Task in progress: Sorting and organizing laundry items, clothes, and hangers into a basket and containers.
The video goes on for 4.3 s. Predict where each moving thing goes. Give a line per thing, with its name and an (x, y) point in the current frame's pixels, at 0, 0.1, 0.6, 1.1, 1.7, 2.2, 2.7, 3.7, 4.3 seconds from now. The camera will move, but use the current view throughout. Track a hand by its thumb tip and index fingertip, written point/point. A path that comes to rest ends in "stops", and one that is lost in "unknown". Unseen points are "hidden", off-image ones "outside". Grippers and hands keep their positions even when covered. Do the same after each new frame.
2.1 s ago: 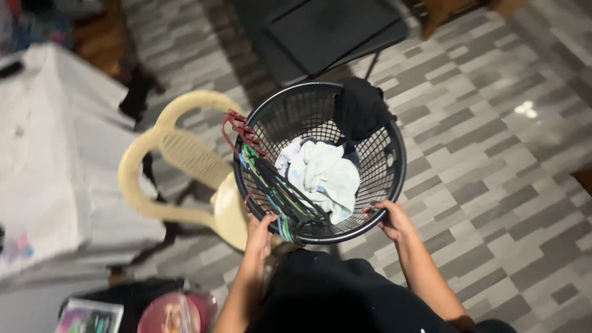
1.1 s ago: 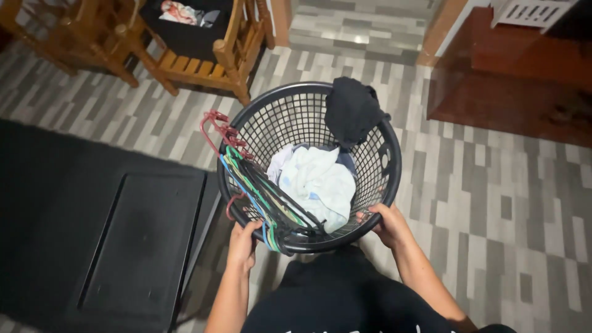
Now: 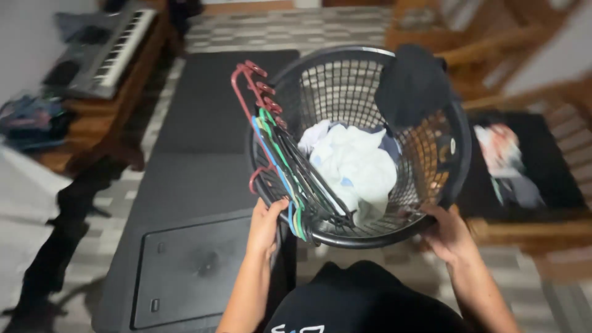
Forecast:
black laundry basket: (358, 148) (357, 146) (341, 18) outside stops
dark gray plastic bin lid: (204, 270) (204, 270) (204, 270) (204, 270) (403, 105) outside outside outside outside
left hand: (285, 202)/(283, 190) (280, 204)/(280, 190) (361, 72)/(350, 75) (396, 15)/(378, 38) (420, 157)/(415, 178) (463, 47)/(445, 58) outside outside outside
right hand: (429, 208)/(424, 198) (428, 210)/(419, 206) outside outside (407, 76)/(392, 71) outside outside outside outside

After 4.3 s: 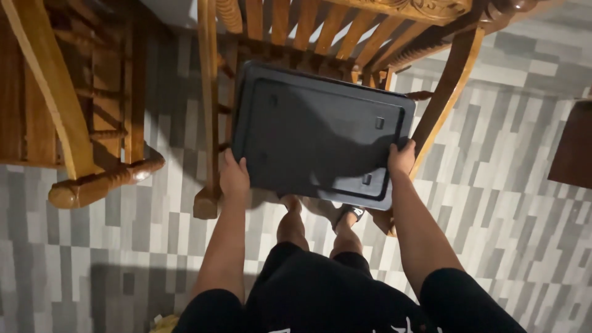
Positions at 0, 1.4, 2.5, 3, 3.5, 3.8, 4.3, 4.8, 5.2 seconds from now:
dark gray plastic bin lid: (324, 136) (324, 120) (328, 128) (335, 93) (316, 117) hidden hidden hidden hidden
left hand: (243, 160)/(228, 150) (261, 51)/(249, 60) (247, 144)/(238, 148) (254, 114)/(233, 104) (219, 271)/(202, 261) outside outside outside outside
right hand: (393, 144)/(407, 139) (412, 88)/(407, 96) (379, 172)/(383, 179) (388, 132)/(401, 135) (265, 214)/(251, 201) (162, 284)/(157, 280) outside outside outside

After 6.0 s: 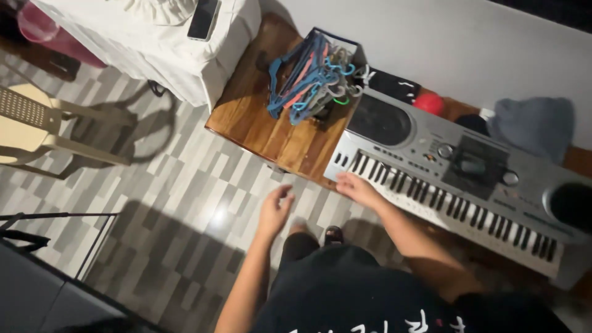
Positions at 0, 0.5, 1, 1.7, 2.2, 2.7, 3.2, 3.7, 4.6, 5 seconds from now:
bunch of multicolored hangers: (310, 79) (310, 79) (315, 81) (314, 71) (311, 53) (299, 74) (279, 160) (244, 285) outside outside
bunch of blue and black hangers: (289, 74) (289, 74) (293, 81) (294, 67) (299, 56) (290, 91) (279, 175) (247, 287) outside outside
left hand: (292, 198)/(289, 188) (263, 107)/(257, 103) (278, 99)/(269, 97) (286, 82)/(289, 84) (306, 69)/(302, 65) (299, 92)/(294, 85) (286, 163)/(267, 158) (257, 284)/(235, 283) outside outside
right hand: (338, 187)/(336, 177) (321, 108)/(333, 113) (319, 97)/(332, 98) (322, 88)/(322, 87) (310, 78)/(304, 83) (299, 86)/(299, 92) (283, 154)/(277, 159) (246, 274)/(245, 276) outside outside

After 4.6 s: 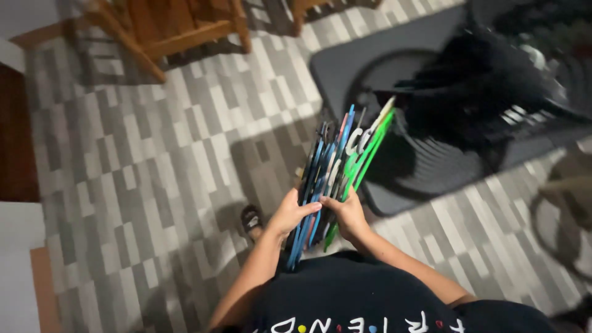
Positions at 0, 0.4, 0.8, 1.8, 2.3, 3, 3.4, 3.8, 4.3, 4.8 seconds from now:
bunch of multicolored hangers: (335, 180) (198, 132) (211, 67) outside outside outside outside outside outside outside
bunch of blue and black hangers: (310, 190) (191, 138) (205, 83) outside (384, 17) outside stops
left hand: (319, 207)/(313, 184) (193, 147)/(202, 131) (204, 87)/(212, 72) outside (374, 4)/(376, 19) outside outside outside outside outside
right hand: (322, 200)/(328, 183) (204, 144)/(206, 137) (219, 88)/(225, 81) outside outside outside outside outside outside outside

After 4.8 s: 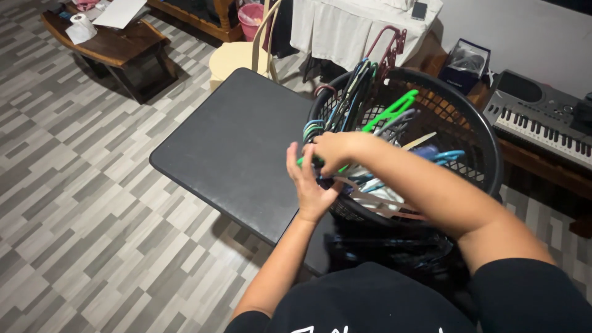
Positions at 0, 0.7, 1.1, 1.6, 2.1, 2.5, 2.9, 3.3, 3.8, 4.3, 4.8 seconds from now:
bunch of multicolored hangers: (384, 148) (382, 142) (373, 127) (369, 127) (364, 124) (359, 120) stops
left hand: (340, 178)/(302, 148) (326, 153)/(330, 144) (326, 161)/(330, 150) (341, 168)/(341, 153) (335, 168)/(337, 162) (332, 167)/(335, 160) (336, 163)/(333, 148) (372, 185)/(375, 170) (330, 172)/(338, 160) (325, 178)/(330, 161) (335, 186)/(336, 172)
right hand: (327, 170)/(310, 153) (378, 226)/(373, 216) (376, 151)/(374, 142) (395, 144)/(404, 134) (386, 141)/(393, 140) (417, 136)/(417, 136) (465, 122)/(463, 125) (388, 121)/(394, 120) (424, 123)/(420, 123) (364, 136)/(373, 126) (343, 148)/(346, 139)

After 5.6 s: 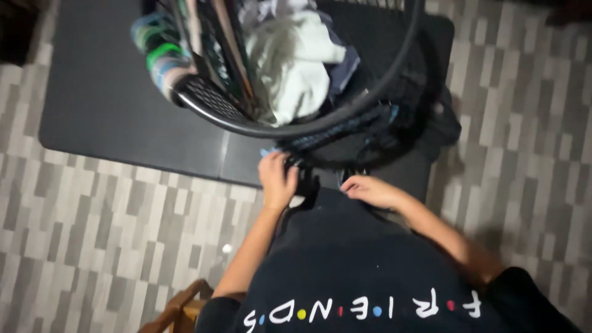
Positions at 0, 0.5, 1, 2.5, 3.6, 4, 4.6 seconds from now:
bunch of blue and black hangers: (328, 139) (341, 143) (343, 150) (397, 165) (159, 49) (204, 35) (202, 42)
left hand: (295, 169)/(286, 154) (320, 167)/(322, 160) (327, 180)/(327, 176) (404, 182)/(414, 172) (179, 139)/(149, 119) (184, 129)/(145, 115) (188, 129)/(155, 117)
right hand: (349, 194)/(342, 191) (382, 180)/(377, 174) (398, 166)/(393, 163) (398, 147)/(388, 144) (180, 28)/(178, 11) (230, 37)/(221, 26) (264, 87)/(252, 60)

